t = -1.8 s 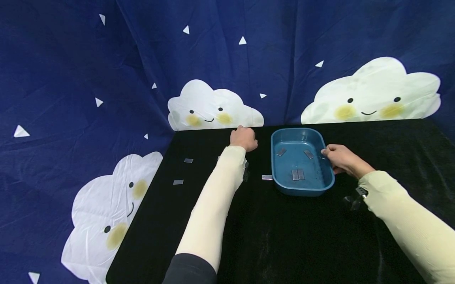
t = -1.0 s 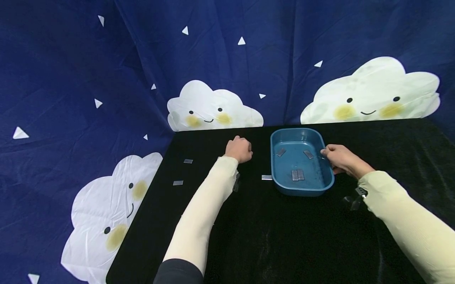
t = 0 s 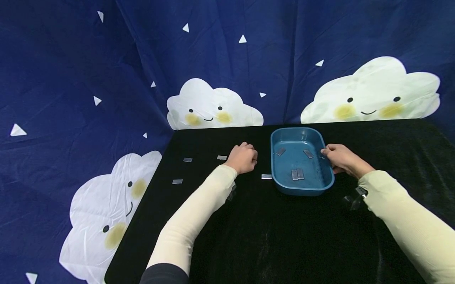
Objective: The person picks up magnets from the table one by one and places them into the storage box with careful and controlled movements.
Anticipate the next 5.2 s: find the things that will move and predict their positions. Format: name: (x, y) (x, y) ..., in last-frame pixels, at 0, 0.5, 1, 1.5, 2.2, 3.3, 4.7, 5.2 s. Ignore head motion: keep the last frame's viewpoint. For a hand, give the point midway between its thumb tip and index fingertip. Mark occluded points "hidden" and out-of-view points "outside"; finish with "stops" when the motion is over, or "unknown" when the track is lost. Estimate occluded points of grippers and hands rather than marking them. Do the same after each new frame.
small silver rectangular magnet: (267, 177) (267, 177) (267, 177) (267, 177) (268, 176) (268, 176) (253, 162) (245, 152)
left hand: (258, 162) (261, 166) (264, 173) (266, 176) (267, 177) (267, 178) (252, 163) (243, 153)

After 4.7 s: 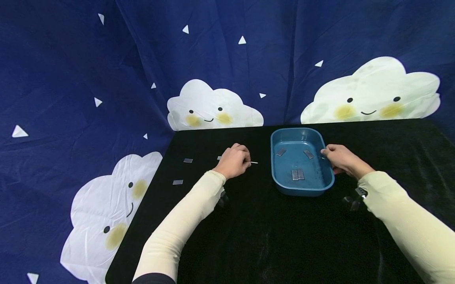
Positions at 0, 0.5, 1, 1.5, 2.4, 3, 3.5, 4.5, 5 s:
small silver rectangular magnet: (253, 163) (245, 152) (244, 144) (250, 139) (274, 139) (282, 141) (280, 139) (294, 143) (298, 150)
left hand: (252, 164) (243, 154) (242, 146) (248, 140) (271, 138) (279, 139) (277, 139) (292, 141) (295, 147)

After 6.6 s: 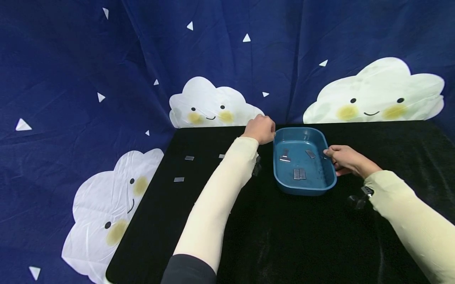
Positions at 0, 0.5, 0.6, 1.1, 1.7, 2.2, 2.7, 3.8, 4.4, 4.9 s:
left hand: (274, 134) (253, 132) (249, 132) (228, 137) (203, 147) (187, 154) (187, 157) (189, 158) stops

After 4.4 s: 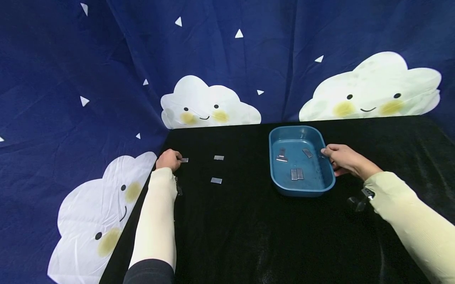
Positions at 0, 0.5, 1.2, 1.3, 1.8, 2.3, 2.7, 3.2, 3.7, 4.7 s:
small silver rectangular magnet: (184, 160) (183, 159) (181, 159) (181, 158) (189, 151) (201, 145) (210, 142) (221, 137) (232, 133) (257, 126)
left hand: (183, 160) (182, 163) (179, 162) (179, 161) (187, 153) (200, 148) (209, 142) (219, 139) (230, 134) (254, 127)

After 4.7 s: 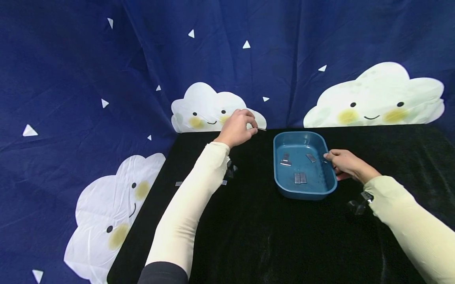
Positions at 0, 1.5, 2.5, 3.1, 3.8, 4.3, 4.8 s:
small silver rectangular magnet: (262, 129) (301, 144) (307, 148) (307, 155) (299, 167) stops
left hand: (259, 130) (298, 145) (303, 149) (303, 151) (300, 150) (296, 146) (289, 142)

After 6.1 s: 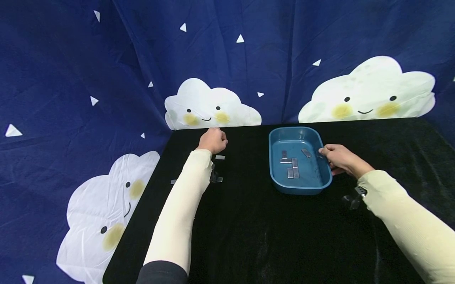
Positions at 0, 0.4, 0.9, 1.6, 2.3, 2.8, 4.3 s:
small silver rectangular magnet: (220, 157) (220, 157) (220, 157) (220, 157) (220, 158) (221, 157) (233, 143)
left hand: (228, 142) (216, 149) (207, 154) (217, 157) (219, 158) (218, 160) (231, 146)

